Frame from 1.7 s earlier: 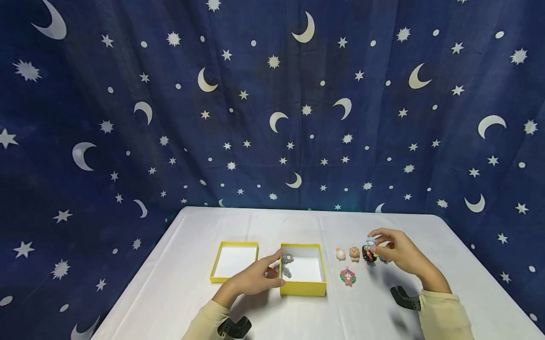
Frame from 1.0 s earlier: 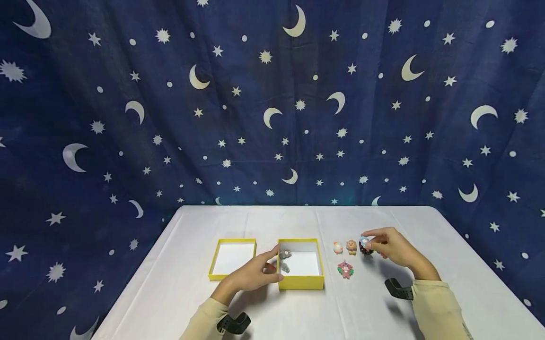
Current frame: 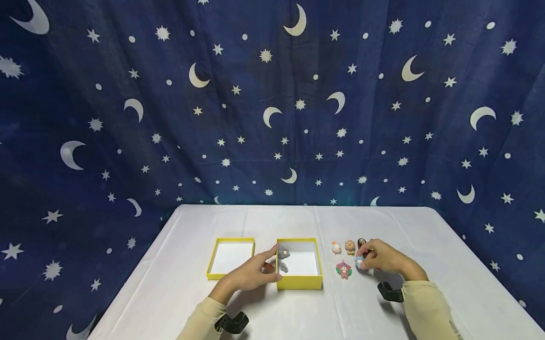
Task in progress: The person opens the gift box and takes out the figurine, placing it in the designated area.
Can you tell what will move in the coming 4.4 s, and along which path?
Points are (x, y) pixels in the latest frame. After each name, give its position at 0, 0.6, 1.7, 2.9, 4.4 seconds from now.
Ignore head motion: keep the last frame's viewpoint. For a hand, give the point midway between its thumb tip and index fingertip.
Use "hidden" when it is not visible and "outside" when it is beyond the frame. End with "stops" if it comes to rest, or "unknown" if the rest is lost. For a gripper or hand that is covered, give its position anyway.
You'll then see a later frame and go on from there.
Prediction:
right hand: (362, 265) (362, 272) (358, 257) (322, 246) (291, 255)

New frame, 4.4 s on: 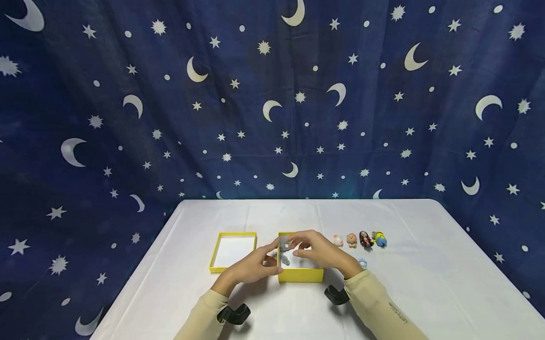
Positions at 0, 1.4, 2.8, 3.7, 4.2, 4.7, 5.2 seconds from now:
small gray and white animal figurine: (285, 260) (286, 257) (289, 250) (302, 236) (312, 231) (326, 224) (337, 219)
right hand: (291, 250) (286, 259) (287, 253) (300, 238) (312, 231) (326, 225) (339, 219)

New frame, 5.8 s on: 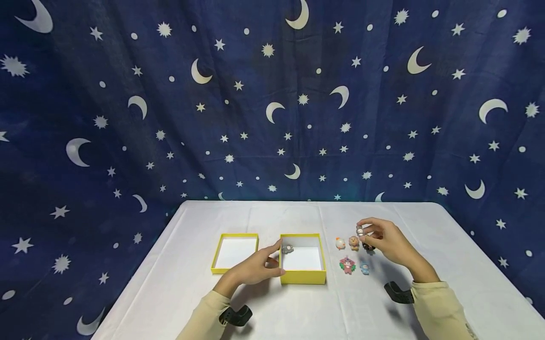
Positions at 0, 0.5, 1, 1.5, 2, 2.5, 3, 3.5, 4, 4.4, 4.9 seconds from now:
small gray and white animal figurine: (360, 231) (363, 236) (368, 241) (370, 249) (376, 259) (377, 266) (376, 267) (379, 267) stops
right hand: (360, 233) (364, 237) (368, 242) (372, 251) (377, 262) (380, 269) (378, 270) (381, 269) (384, 263) (378, 259) (366, 251)

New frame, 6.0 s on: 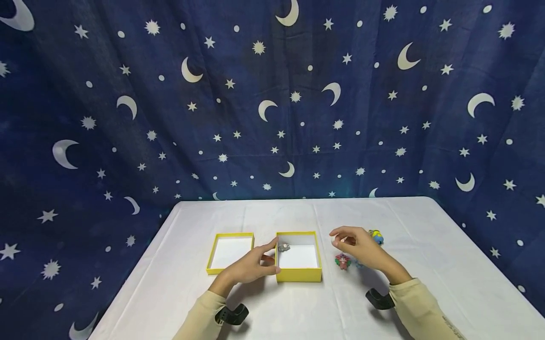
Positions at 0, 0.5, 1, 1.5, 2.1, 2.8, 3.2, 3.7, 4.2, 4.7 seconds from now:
right hand: (333, 241) (313, 236) (292, 240) (286, 247) (290, 261) (284, 257) (281, 255) (283, 258) (285, 259) (283, 254)

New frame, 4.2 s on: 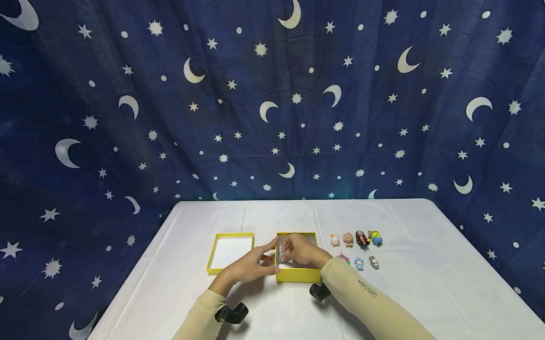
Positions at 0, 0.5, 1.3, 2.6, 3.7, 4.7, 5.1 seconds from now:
small gray and white animal figurine: (284, 255) (284, 254) (291, 244) (301, 235) (307, 229) (337, 221) (349, 228)
right hand: (285, 259) (284, 255) (291, 246) (305, 238) (307, 231) (337, 223) (349, 230)

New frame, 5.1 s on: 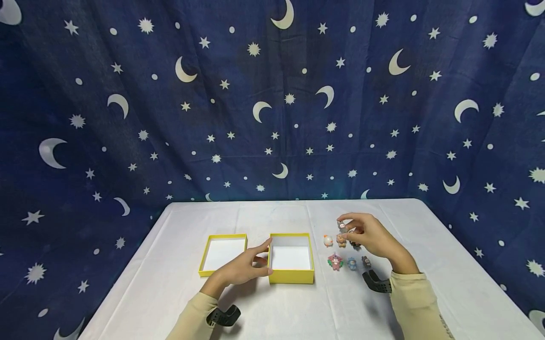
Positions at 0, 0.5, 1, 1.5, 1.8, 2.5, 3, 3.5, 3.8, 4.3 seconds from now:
small gray and white animal figurine: (342, 228) (356, 234) (366, 239) (369, 244) (372, 247) (374, 252) (373, 254) (375, 255) stops
right hand: (342, 230) (356, 237) (366, 243) (373, 250) (376, 252) (378, 258) (376, 258) (378, 259) stops

